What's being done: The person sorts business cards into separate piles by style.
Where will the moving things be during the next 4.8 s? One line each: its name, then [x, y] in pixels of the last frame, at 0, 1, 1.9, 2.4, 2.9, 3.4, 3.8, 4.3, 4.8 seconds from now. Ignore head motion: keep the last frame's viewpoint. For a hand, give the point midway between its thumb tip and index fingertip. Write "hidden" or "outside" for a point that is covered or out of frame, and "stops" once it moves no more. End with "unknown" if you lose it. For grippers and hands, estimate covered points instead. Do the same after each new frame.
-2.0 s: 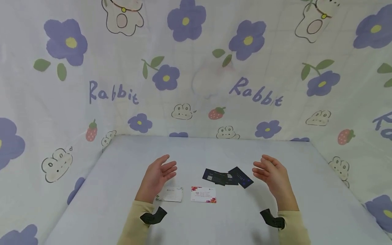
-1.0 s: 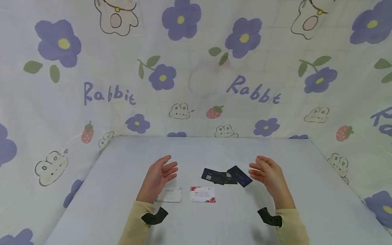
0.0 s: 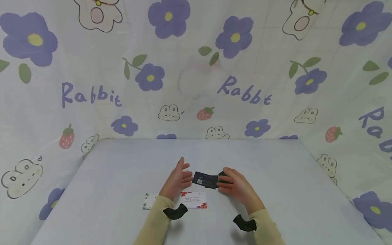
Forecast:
dark business card with lower-left QR code: [205, 180] [205, 178] [206, 178] [208, 182] [214, 185] [217, 188] [222, 196] [224, 199] [223, 199]
left hand: [191, 158] [193, 160] [192, 159] [191, 163] [197, 167] [200, 169] [205, 175] [210, 178] [210, 179]
right hand: [225, 164] [224, 164] [226, 164] [223, 166] [229, 166] [230, 168] [232, 173] stops

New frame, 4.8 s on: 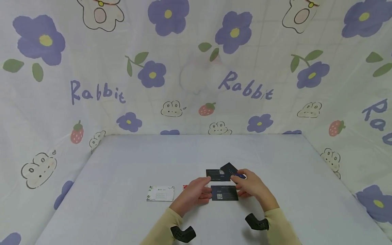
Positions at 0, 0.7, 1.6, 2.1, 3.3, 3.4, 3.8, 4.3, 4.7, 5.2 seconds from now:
left hand: [211, 173] [212, 173] [183, 153] [178, 152] [206, 154] [211, 153] [227, 150] [229, 153] [228, 151] [223, 152]
right hand: [234, 170] [235, 170] [250, 158] [253, 156] [251, 161] stops

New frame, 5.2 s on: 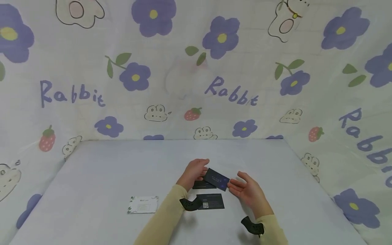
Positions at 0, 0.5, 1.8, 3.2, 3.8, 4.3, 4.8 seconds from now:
navy blue business card: [216, 180] [215, 180] [209, 189] [210, 199] stops
left hand: [209, 157] [203, 161] [192, 171] [197, 179] [198, 180] [196, 177] [167, 159]
right hand: [238, 168] [236, 163] [223, 167] [221, 173] [221, 175] [223, 174] [235, 165]

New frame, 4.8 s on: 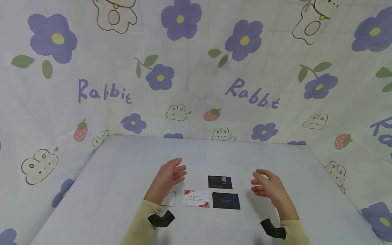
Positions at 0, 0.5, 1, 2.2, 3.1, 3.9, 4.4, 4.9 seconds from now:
left hand: [185, 157] [181, 155] [188, 157] [207, 162] stops
right hand: [252, 167] [257, 166] [253, 165] [236, 162] stops

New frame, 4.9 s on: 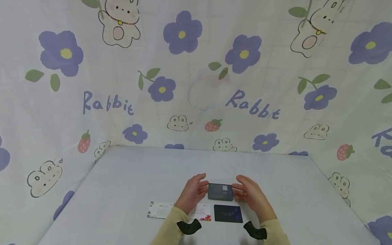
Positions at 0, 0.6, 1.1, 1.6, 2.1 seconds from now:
dark business card with upper-right QR code: [220, 192] [225, 198] [228, 205] [228, 208] [228, 211]
left hand: [206, 170] [207, 174] [211, 180] [212, 182] [214, 187]
right hand: [237, 171] [240, 175] [243, 180] [242, 182] [241, 185]

